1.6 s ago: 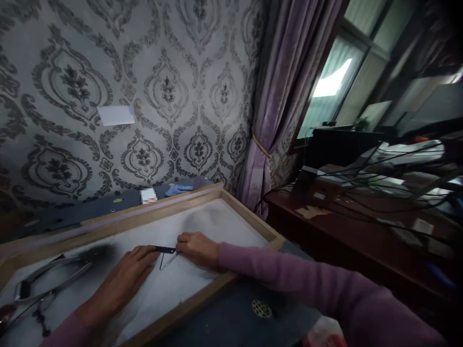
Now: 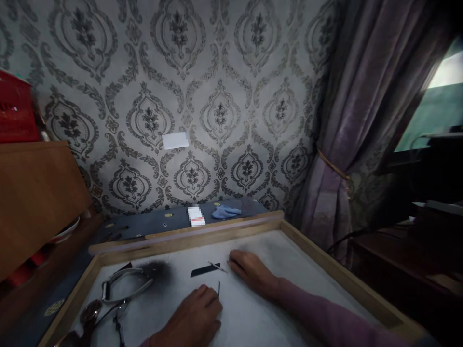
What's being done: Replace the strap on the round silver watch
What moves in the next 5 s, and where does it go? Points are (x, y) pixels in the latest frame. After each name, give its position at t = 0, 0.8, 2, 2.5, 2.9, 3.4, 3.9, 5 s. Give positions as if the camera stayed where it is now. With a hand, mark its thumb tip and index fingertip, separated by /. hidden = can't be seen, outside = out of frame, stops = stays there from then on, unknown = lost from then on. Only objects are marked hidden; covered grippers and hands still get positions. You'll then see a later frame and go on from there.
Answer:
thin silver spring bar tool: (218, 267) (216, 266) (216, 256) stops
round silver watch: hidden hidden hidden hidden hidden (77, 338) (92, 296) (180, 295)
smartwatch with gray band: (124, 283) (124, 283) (141, 248) (150, 273) (150, 273) (141, 263) stops
left hand: (212, 322)/(220, 322) (192, 280)/(196, 286) (131, 238)/(134, 240) unknown
right hand: (229, 262)/(233, 270) (225, 273)/(221, 269) (215, 261)/(213, 265) (202, 277)/(199, 285) (182, 291)/(174, 281) (147, 286)/(146, 281) (160, 289)/(156, 285) (177, 279)/(173, 286)

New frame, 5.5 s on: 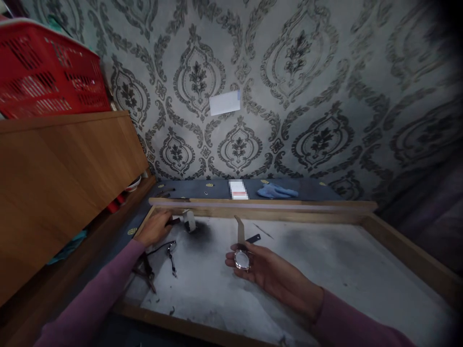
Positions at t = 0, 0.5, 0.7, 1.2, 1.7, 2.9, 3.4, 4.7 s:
flat black metal strip: (252, 240) (252, 240) (252, 240) (252, 240) (252, 240) (252, 240) hidden (229, 241)
round silver watch: (242, 260) (236, 261) (239, 260) (242, 256) (257, 259) (294, 276) (294, 260) (301, 264)
brown strap piece with buckle: (174, 222) (207, 250) (219, 255) (222, 255) (232, 259) (266, 271) (275, 267) (275, 267)
left hand: (173, 224)/(174, 221) (200, 252)/(206, 252) (212, 256)/(217, 257) (217, 258)/(221, 258) (230, 258)/(234, 262) (258, 263)/(266, 272) (273, 261)/(280, 267) (221, 242)/(223, 244)
right hand: (240, 243)/(234, 249) (229, 268)/(223, 250) (232, 270)/(226, 249) (234, 264)/(231, 252) (246, 267)/(246, 254) (287, 272)/(280, 264) (284, 252)/(280, 244) (287, 251)/(281, 240)

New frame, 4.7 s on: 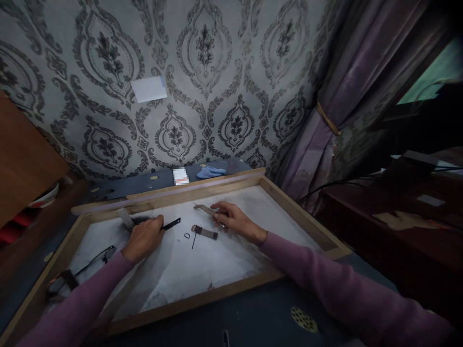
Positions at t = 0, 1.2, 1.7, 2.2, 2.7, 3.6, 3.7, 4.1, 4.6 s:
flat black metal strip: (171, 225) (162, 228) stops
round silver watch: (222, 223) (191, 230) (188, 231) (188, 233) (192, 243) (181, 260) stops
left hand: (163, 228)/(165, 229) (196, 227)/(196, 233) (187, 224)/(187, 232) (185, 225)/(184, 233) (196, 234)/(194, 237) (188, 261)/(188, 257) (187, 259)/(187, 248) (112, 248)/(115, 237) unknown
right hand: (213, 216)/(209, 210) (187, 222)/(183, 219) (196, 220)/(192, 216) (199, 228)/(194, 221) (184, 223)/(195, 229) (192, 212)/(204, 218) (193, 214)/(204, 220) (201, 208)/(210, 215) (206, 204)/(211, 212)

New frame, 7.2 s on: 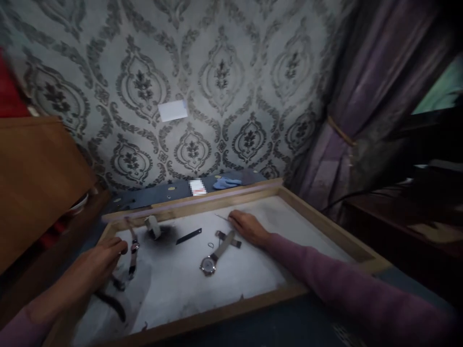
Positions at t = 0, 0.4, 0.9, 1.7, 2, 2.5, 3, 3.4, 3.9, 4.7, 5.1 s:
thin silver spring bar tool: (224, 218) (225, 218) (218, 218) (212, 226) (212, 228) (226, 214) (220, 238) (221, 237) (224, 233) (227, 226) (227, 217)
round silver watch: (208, 266) (208, 266) (208, 266) (208, 266) (208, 266) (210, 265) (210, 261) (209, 245) (212, 225) (211, 222) (213, 227)
left hand: (120, 254)/(127, 259) (208, 253)/(210, 256) (211, 229)/(208, 224) (209, 224)/(209, 225) (210, 223)/(209, 228) (214, 267)/(212, 261) (211, 268)/(210, 263) (218, 251)/(212, 248) (222, 226)/(214, 226) (214, 221)/(214, 219) (217, 225)/(218, 221)
right hand: (230, 219)/(230, 224) (224, 218)/(226, 218) (215, 216)/(220, 222) (215, 229)/(214, 232) (215, 232)/(215, 233) (224, 215)/(227, 217) (223, 241)/(222, 243) (225, 238)/(225, 242) (225, 232)/(231, 237) (225, 221)/(227, 230) (227, 218)/(231, 226)

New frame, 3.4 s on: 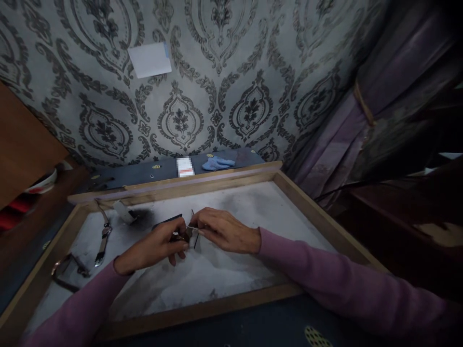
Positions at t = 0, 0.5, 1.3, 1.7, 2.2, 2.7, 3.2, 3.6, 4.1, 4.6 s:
thin silver spring bar tool: (195, 229) (197, 226) (201, 220) (203, 209) (197, 220) (197, 225) (199, 223) (196, 231) stops
round silver watch: (181, 237) (185, 215) (184, 213) (184, 219) (187, 230) (182, 235) (183, 236) (183, 235) stops
left hand: (190, 246)/(184, 240) (195, 220)/(188, 217) (184, 214)/(187, 209) (187, 219)/(191, 212) (195, 237)/(191, 234) (191, 238)/(187, 242) (191, 238)/(188, 243) (192, 237)/(189, 241) stops
right hand: (199, 231)/(200, 236) (199, 226)/(206, 231) (197, 215)/(201, 223) (200, 212)/(207, 218) (200, 223)/(207, 229) (203, 230)/(205, 234) (205, 227)/(198, 229) (201, 233)/(198, 238) (200, 234)/(201, 240) (202, 231)/(199, 236)

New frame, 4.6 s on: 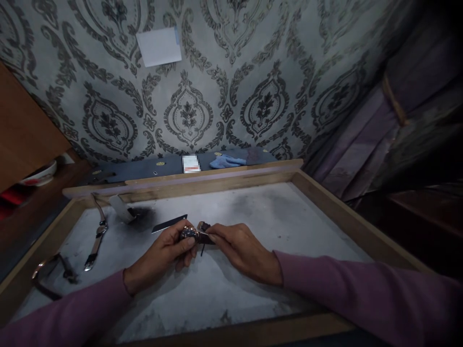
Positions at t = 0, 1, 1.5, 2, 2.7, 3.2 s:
right hand: (211, 235)/(206, 241) (208, 239)/(206, 250) (210, 235)/(207, 246) (209, 235)/(207, 247) (209, 234)/(207, 246) (209, 235)/(213, 251)

